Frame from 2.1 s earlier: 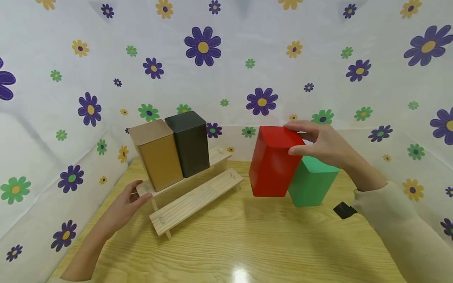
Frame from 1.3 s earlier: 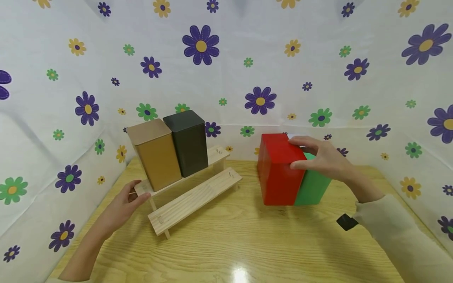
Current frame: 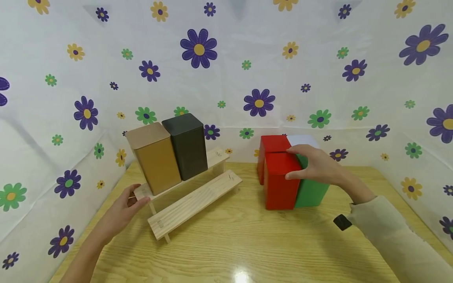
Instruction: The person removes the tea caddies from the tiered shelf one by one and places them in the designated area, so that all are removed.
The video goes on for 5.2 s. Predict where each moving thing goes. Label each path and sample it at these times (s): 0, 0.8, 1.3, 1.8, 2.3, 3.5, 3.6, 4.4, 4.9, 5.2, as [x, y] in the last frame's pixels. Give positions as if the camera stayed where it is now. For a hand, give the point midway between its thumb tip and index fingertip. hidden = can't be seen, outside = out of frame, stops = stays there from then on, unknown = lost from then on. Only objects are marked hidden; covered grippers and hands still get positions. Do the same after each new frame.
black tea caddy: [187, 146] [187, 146] [187, 146] [187, 146] [187, 146] [187, 146] [187, 146] [194, 148] [207, 153] [216, 159]
right hand: [286, 162] [292, 165] [276, 152] [254, 139] [235, 131] [198, 121] [194, 120] [200, 122] [213, 126] [222, 132]

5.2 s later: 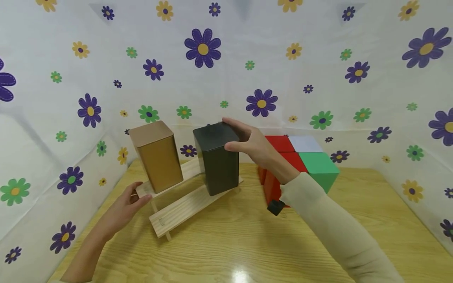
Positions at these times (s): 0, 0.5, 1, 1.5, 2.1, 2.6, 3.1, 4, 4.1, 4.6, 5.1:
black tea caddy: [218, 158] [233, 172] [248, 184] [266, 193] [295, 200] [323, 206] [337, 208] [330, 205] [330, 205] stops
right hand: [225, 132] [243, 147] [258, 158] [275, 168] [308, 177] [336, 183] [351, 185] [346, 186] stops

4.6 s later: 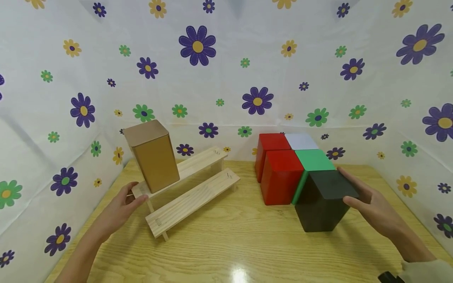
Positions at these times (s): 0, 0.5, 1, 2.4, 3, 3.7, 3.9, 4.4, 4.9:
gold tea caddy: [152, 156] [152, 156] [152, 156] [152, 156] [152, 156] [152, 156] [152, 156] [155, 157] [164, 162]
right hand: [339, 181] [339, 182] [343, 176] [240, 128] [205, 124] [172, 124] [164, 126] [162, 129] [172, 135]

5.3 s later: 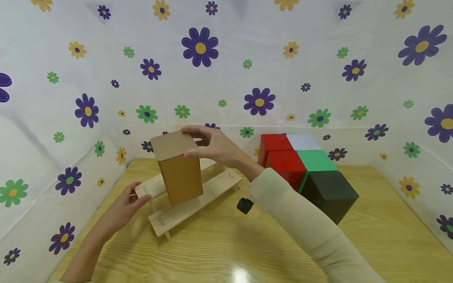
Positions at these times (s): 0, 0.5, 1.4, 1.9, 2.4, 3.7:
gold tea caddy: [178, 167] [201, 177] [266, 193] [292, 199] stops
right hand: [186, 141] [209, 151] [278, 169] [305, 178] [307, 181] [305, 189]

